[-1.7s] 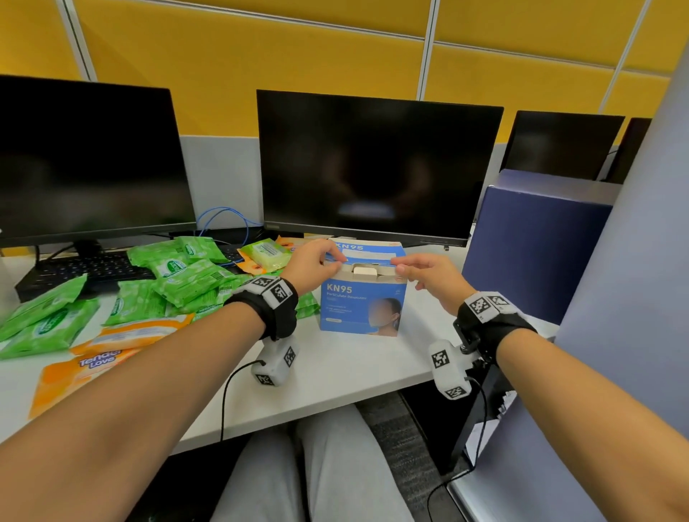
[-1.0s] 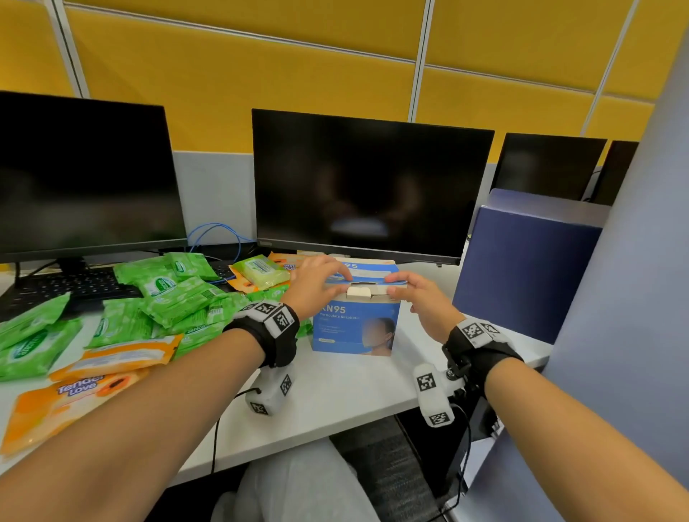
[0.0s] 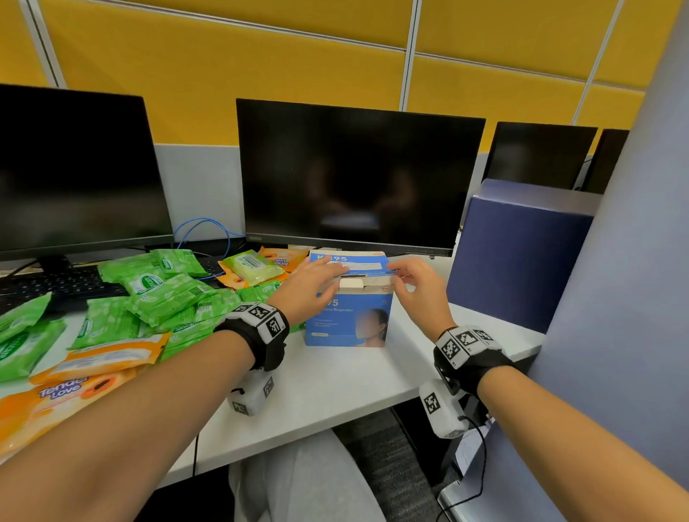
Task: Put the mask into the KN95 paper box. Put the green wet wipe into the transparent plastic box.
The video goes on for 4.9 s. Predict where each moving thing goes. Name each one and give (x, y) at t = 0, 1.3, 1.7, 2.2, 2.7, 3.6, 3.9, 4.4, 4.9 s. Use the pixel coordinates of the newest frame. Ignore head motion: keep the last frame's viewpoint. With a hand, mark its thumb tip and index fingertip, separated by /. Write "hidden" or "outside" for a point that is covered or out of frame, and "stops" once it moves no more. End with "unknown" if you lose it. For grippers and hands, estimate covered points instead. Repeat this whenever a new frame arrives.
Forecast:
orange wet wipe pack: (102, 357) (102, 357) (102, 357) (102, 357) (102, 357) (102, 357) (102, 357) (102, 357) (66, 364)
left hand: (336, 282)/(348, 265) (335, 284)/(348, 263) (339, 277)/(348, 267) (326, 272)/(329, 267) (331, 272)/(332, 271) (337, 276)/(343, 268) (288, 256)/(282, 270) outside outside
right hand: (394, 276)/(389, 267) (370, 285)/(365, 268) (371, 279)/(363, 271) (354, 271)/(346, 273) (353, 274)/(349, 270) (360, 274)/(349, 279) (303, 252)/(291, 256) (130, 274)/(134, 283) (74, 401)/(72, 351)

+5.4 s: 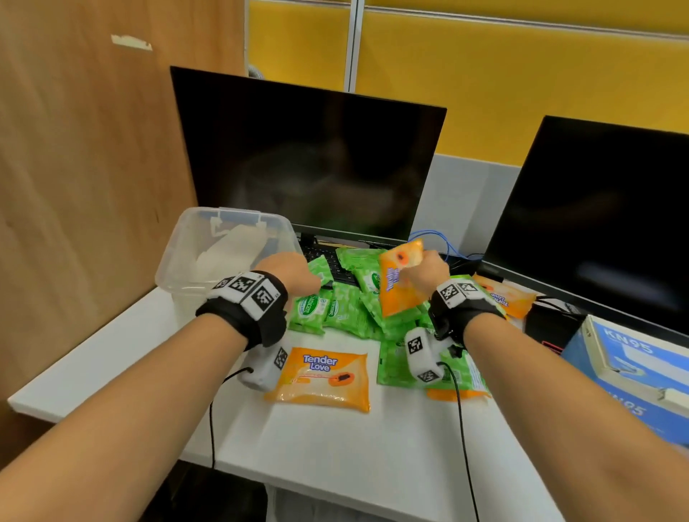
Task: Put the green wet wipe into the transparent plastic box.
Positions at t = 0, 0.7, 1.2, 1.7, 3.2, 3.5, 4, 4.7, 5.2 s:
transparent plastic box: (224, 260) (220, 256) (242, 264) (249, 302) (261, 288) (261, 287) (247, 282) (245, 277) (269, 284)
orange wet wipe pack: (401, 278) (416, 278) stops
green wet wipe pack: (320, 270) (320, 270) (331, 282) (328, 208) (253, 317) (253, 317) hidden hidden hidden
green wet wipe pack: (310, 311) (310, 311) hidden hidden (358, 315) (368, 219) (254, 312) stops
left hand: (315, 280)/(300, 283) (306, 284)/(295, 289) (298, 308)/(305, 305) (233, 327)/(277, 312) (211, 262)/(201, 238) (213, 259)/(198, 236) (214, 256)/(199, 233) stops
right hand: (399, 275)/(416, 264) (312, 342)/(289, 313) (363, 293)/(365, 280) (336, 224)/(341, 211) (354, 300)/(372, 297) (368, 221)/(378, 213) (260, 295)/(257, 285) (277, 288)/(273, 275) (375, 280)/(384, 288)

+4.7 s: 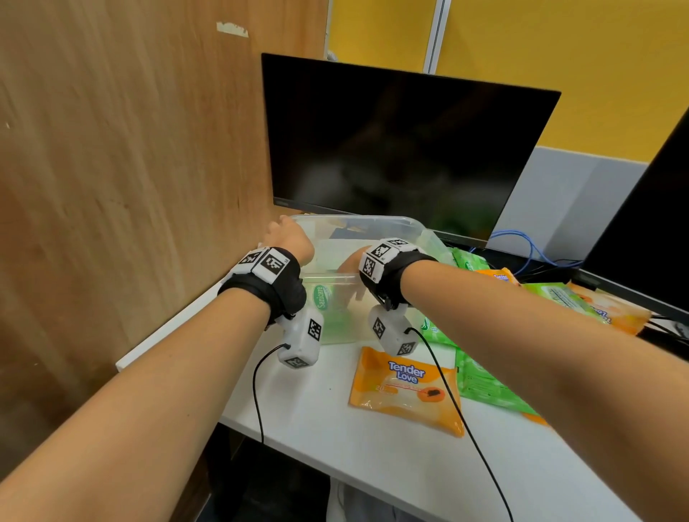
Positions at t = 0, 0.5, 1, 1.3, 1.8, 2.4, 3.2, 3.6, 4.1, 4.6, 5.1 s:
transparent plastic box: (353, 274) (365, 279) (365, 279) (362, 278) (357, 277) (360, 276) (368, 277) stops
green wet wipe pack: (461, 291) (461, 291) (464, 290) (490, 221) (336, 254) (329, 293) (332, 293) (332, 293) (332, 293) hidden hidden
green wet wipe pack: hidden hidden hidden hidden hidden hidden (446, 314) (485, 255) (424, 211) (330, 285) (326, 286)
left hand: (294, 246)/(280, 217) (296, 246)/(283, 219) (296, 246)/(294, 223) (296, 247)/(306, 227) (296, 248)/(303, 234) (295, 253)/(293, 239) (300, 248)/(302, 237) (302, 249)/(305, 235) (294, 247)/(298, 233) (303, 246)/(303, 231) (302, 247)/(303, 233)
right hand: (352, 282)/(347, 268) (453, 281)/(464, 290) (474, 292)/(479, 281) (509, 214)/(518, 209) (337, 249)/(343, 248) (347, 244)/(343, 249) (420, 297)/(441, 281) (489, 244)/(470, 258) (425, 203)/(431, 196) (333, 276)/(337, 270) (346, 284)/(350, 274)

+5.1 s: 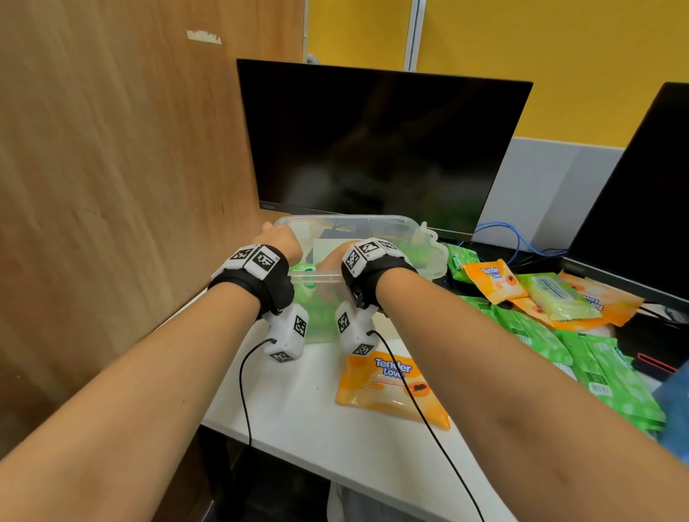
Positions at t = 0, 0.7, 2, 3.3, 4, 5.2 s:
transparent plastic box: (353, 272) (356, 277) (348, 278) (349, 275) (402, 284) (404, 286)
green wet wipe pack: hidden (436, 317) (373, 207) (320, 262) (367, 273) (367, 273)
green wet wipe pack: (479, 308) (479, 308) (479, 308) (479, 308) hidden (553, 227)
left hand: (284, 250)/(287, 236) (287, 251)/(286, 238) (285, 245)/(285, 224) (308, 269)/(287, 244) (361, 271)/(332, 242) (359, 261)/(334, 245)
right hand: (327, 284)/(333, 274) (443, 297)/(445, 288) (369, 218)/(372, 199) (327, 241)/(329, 249) (467, 330)/(479, 330) (536, 220)/(541, 221)

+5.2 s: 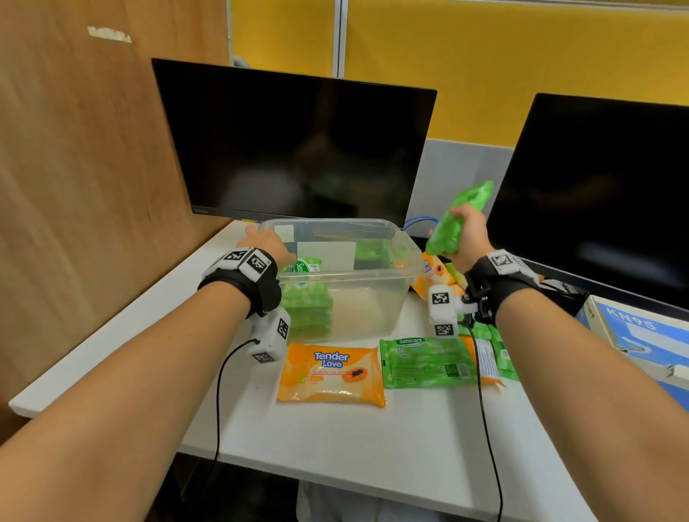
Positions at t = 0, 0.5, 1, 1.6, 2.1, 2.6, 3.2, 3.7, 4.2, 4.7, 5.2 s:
transparent plastic box: (339, 280) (324, 277) (324, 277) (337, 279) stops
green wet wipe pack: (460, 217) (328, 230) (298, 259) (312, 264) (312, 264) (312, 264) (312, 264) hidden hidden hidden hidden
green wet wipe pack: (457, 312) (457, 312) (457, 312) (447, 309) (439, 307) (443, 272) (357, 232) (312, 263) (311, 266) (316, 257) (316, 257)
green wet wipe pack: (427, 363) (427, 363) (427, 363) (427, 363) (427, 363) (427, 363) (427, 363) (427, 363) (427, 363) (452, 367) (467, 370)
green wet wipe pack: (517, 336) (517, 336) (517, 336) (517, 336) (517, 336) (517, 336) (517, 336) (517, 336) (517, 336) (512, 344) (508, 351)
left hand: (296, 259)/(271, 246) (273, 248)/(269, 241) (280, 251)/(277, 230) (322, 262)/(304, 259) (331, 264)/(306, 248) (330, 267)/(309, 251) (312, 229)/(308, 234) (307, 217)/(307, 234) (308, 242)/(316, 245) (390, 230)/(383, 239) (460, 392)/(449, 335)
right hand: (446, 211)/(453, 213) (304, 200)/(316, 227) (314, 249)/(312, 264) (413, 223)/(408, 232) (426, 316)/(440, 309) (447, 267)/(437, 268) (361, 235)/(356, 223) (314, 255)/(313, 258) (316, 243)/(316, 254) (406, 237)/(398, 248) (485, 327)/(498, 316)

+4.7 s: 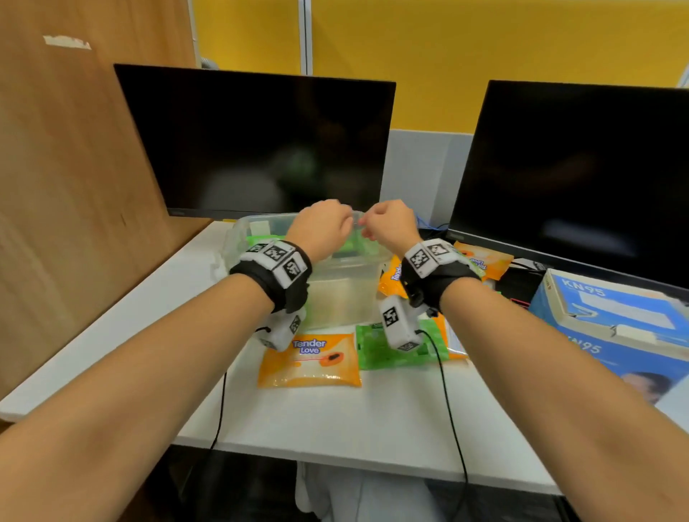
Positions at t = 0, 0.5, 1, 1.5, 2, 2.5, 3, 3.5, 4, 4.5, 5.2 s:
green wet wipe pack: (406, 340) (433, 345) (428, 319) (434, 215) (334, 194) (308, 282) (304, 295) (316, 296) stops
green wet wipe pack: (476, 319) (475, 326) (475, 323) (478, 222) (353, 213) (315, 292) (308, 305) hidden hidden hidden hidden
green wet wipe pack: hidden hidden hidden (479, 327) (479, 327) (479, 327) (479, 327) (479, 327) (479, 327) (462, 328) (332, 229)
left hand: (356, 219)/(351, 228) (431, 368)/(422, 317) (445, 287)/(434, 279) (413, 179)/(403, 199) (317, 175)/(306, 191) (309, 253)/(299, 237) (305, 256)/(300, 239) (305, 254)/(300, 241) stops
right hand: (372, 225)/(366, 236) (456, 307)/(470, 296) (458, 288)/(490, 284) (456, 207)/(433, 210) (322, 194)/(347, 199) (329, 262)/(333, 247) (329, 260)/(326, 239) (361, 214)/(359, 225) (453, 317)/(466, 314) (447, 308)/(460, 306) (337, 229)/(340, 224)

